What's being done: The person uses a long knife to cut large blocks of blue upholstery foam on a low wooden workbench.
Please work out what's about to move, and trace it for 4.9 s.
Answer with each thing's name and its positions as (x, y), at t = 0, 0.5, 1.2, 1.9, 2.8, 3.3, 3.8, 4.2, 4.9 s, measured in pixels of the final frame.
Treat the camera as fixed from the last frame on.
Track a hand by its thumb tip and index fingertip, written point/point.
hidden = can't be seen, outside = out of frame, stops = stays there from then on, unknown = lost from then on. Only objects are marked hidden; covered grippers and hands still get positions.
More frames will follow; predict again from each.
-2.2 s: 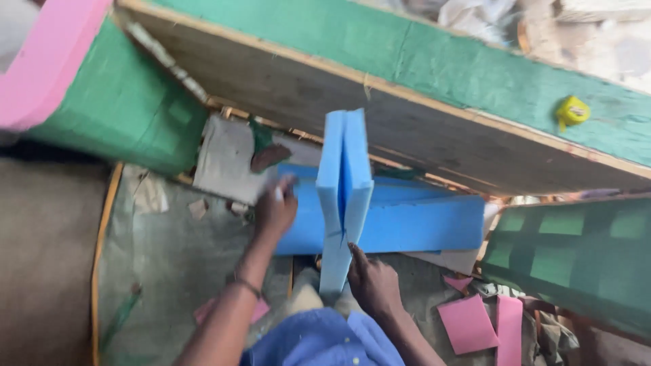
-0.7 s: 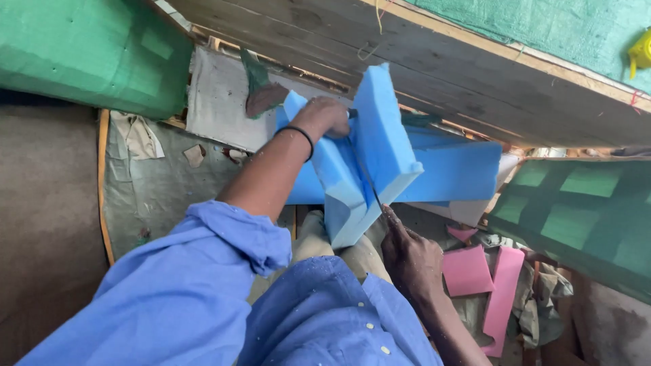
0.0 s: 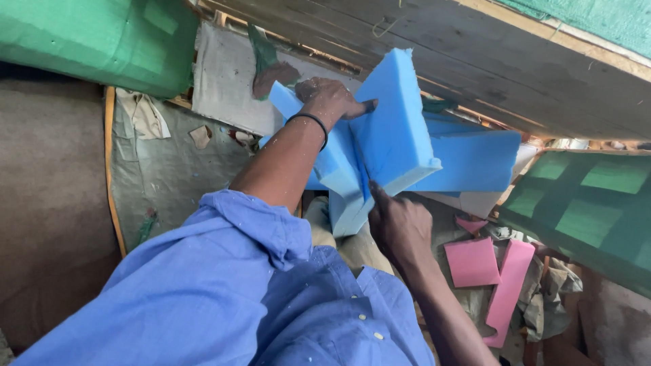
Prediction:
long blue foam block: (362, 153) (361, 150) (363, 142) (361, 146) (347, 145) (347, 150) (354, 141) (355, 141) (360, 153)
long knife: (364, 173) (361, 190) (357, 163) (358, 191) (343, 187) (347, 187) (348, 166) (347, 174) (354, 191)
left hand: (384, 106)/(330, 87) (372, 97)/(333, 105) (343, 130)/(340, 121) (348, 129)/(352, 119) (335, 116)/(335, 112) (365, 113)/(327, 104) (372, 111)/(324, 104) (378, 115)/(323, 103) (382, 121)/(364, 115)
right hand: (377, 209)/(371, 185) (369, 231)/(365, 201) (361, 192)/(359, 174) (357, 234)/(358, 207) (350, 224)/(350, 200) (355, 229)/(351, 199) (352, 203)/(352, 180) (350, 213)/(351, 191) (352, 241)/(356, 214)

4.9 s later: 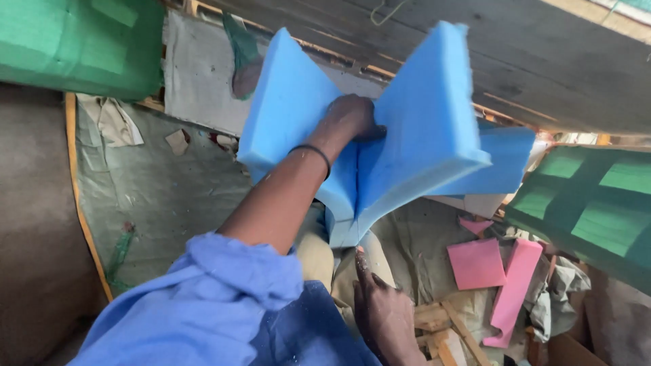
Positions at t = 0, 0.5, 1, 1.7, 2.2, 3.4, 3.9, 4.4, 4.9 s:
long blue foam block: (361, 168) (360, 169) (358, 171) (374, 168) (394, 186) (383, 190) (377, 194) (381, 199) (384, 198)
long knife: (357, 219) (353, 197) (348, 205) (362, 198) (388, 203) (377, 209) (369, 235) (366, 234) (365, 246)
left hand: (387, 132)/(365, 124) (403, 134)/(352, 126) (399, 132)/(348, 104) (401, 128)/(381, 132) (423, 168)/(392, 155) (424, 168)/(378, 160) (424, 173)/(377, 154) (432, 181)/(384, 155) (434, 172)/(383, 163)
right hand: (356, 282)/(360, 246) (360, 242)/(357, 209) (352, 255)/(355, 223) (357, 237)/(364, 213) (376, 248)/(386, 221) (373, 258)/(375, 223) (365, 286)/(369, 254) (360, 291)/(365, 255) (359, 301)/(365, 268)

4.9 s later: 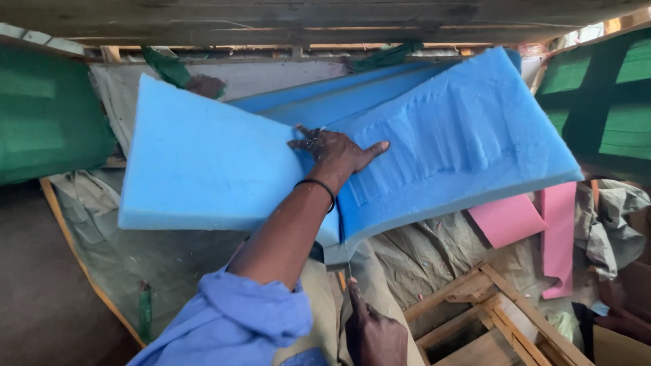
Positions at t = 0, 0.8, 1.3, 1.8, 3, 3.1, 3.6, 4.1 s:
long blue foam block: (346, 193) (347, 183) (347, 189) (345, 189) (339, 191) (339, 193) (340, 193) (340, 163)
long knife: (346, 252) (342, 198) (341, 213) (337, 221) (336, 229) (337, 227) (336, 224) (345, 237)
left hand: (389, 146)/(335, 154) (384, 153)/(342, 149) (386, 154)/(339, 168) (383, 148)/(339, 158) (372, 158)/(328, 154) (372, 154)/(328, 151) (376, 153)/(333, 150) (360, 186)/(353, 194)
right hand: (356, 318)/(351, 278) (352, 244)/(344, 217) (348, 255)/(343, 224) (338, 265)/(337, 238) (347, 275)/(341, 244) (347, 276)/(342, 243) (344, 266)/(341, 237) (352, 277)/(349, 247)

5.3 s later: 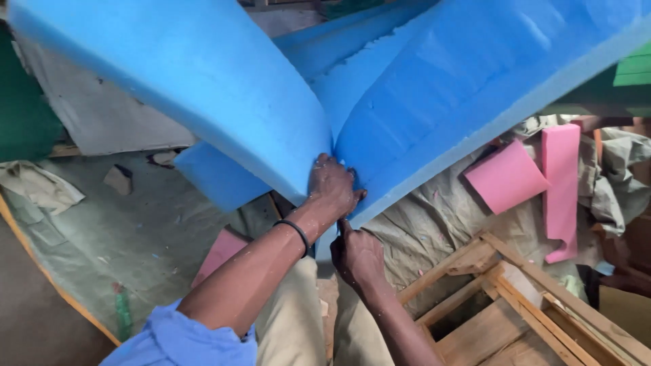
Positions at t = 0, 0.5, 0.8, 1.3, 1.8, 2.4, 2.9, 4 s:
long blue foam block: (341, 153) (343, 147) (345, 157) (341, 173) (344, 170) (347, 172) (344, 177) (343, 186)
long knife: (340, 224) (345, 220) (342, 218) (338, 186) (341, 190) (345, 220) (342, 190) (338, 220)
left hand: (366, 192)/(348, 176) (380, 187)/(349, 175) (340, 150)/(338, 154) (369, 155)/(333, 154) (380, 157)/(338, 152) (383, 155)/(339, 155) (372, 158)/(342, 151) (380, 165)/(335, 147)
right hand: (345, 249)/(341, 219) (351, 250)/(346, 218) (349, 269)/(349, 236) (345, 226)/(339, 200) (354, 229)/(346, 204) (354, 277)/(352, 244) (354, 233)/(348, 214) (348, 270)/(342, 240)

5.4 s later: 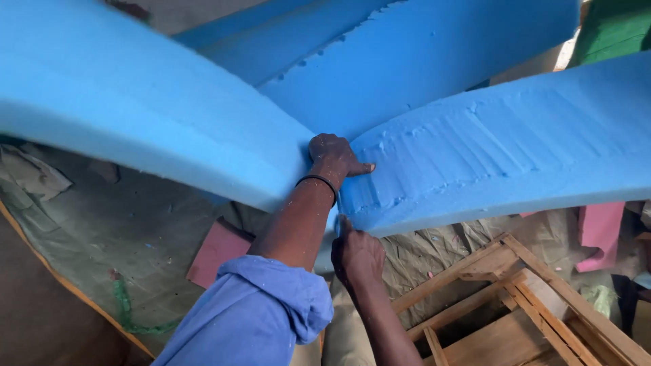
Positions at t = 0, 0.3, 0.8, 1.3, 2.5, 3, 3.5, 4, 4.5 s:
long blue foam block: (346, 188) (345, 188) (343, 190) (342, 189) (342, 197) (339, 199) (336, 199) stops
long knife: (340, 208) (340, 225) (338, 220) (337, 225) (340, 220) (337, 217) (334, 213) (331, 218) (337, 255)
left hand: (379, 166)/(341, 165) (380, 168)/(341, 157) (378, 167)/(328, 151) (375, 161)/(327, 153) (368, 175)/(325, 177) (365, 175)/(321, 177) (362, 173)/(315, 172) (360, 175)/(311, 173) (336, 179)/(330, 181)
right hand: (346, 239)/(347, 234) (347, 275)/(343, 239) (340, 259)/(343, 236) (339, 274)/(337, 246) (348, 265)/(343, 234) (346, 257)/(342, 253) (342, 255)/(340, 246) (335, 253)/(334, 247) (343, 313)/(343, 271)

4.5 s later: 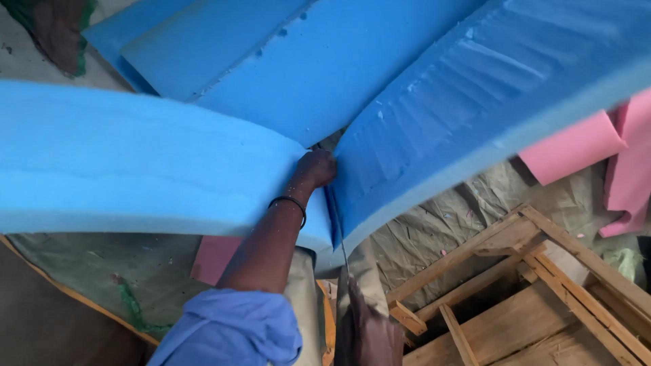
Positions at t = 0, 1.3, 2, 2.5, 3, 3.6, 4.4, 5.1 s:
long blue foam block: (336, 193) (332, 204) (327, 209) (332, 206) (329, 192) (348, 189) outside outside
long knife: (344, 254) (330, 241) (326, 221) (330, 242) (353, 314) (380, 346) outside outside
left hand: (336, 166)/(330, 168) (360, 178)/(326, 186) (363, 183)/(322, 186) (363, 183)/(323, 187) (340, 250)/(340, 243) (375, 240)/(378, 236) outside outside
right hand: (355, 319)/(352, 272) (338, 292)/(333, 259) (326, 257)/(329, 239) (336, 282)/(332, 253) (367, 361)/(365, 328) outside/(395, 365) outside outside

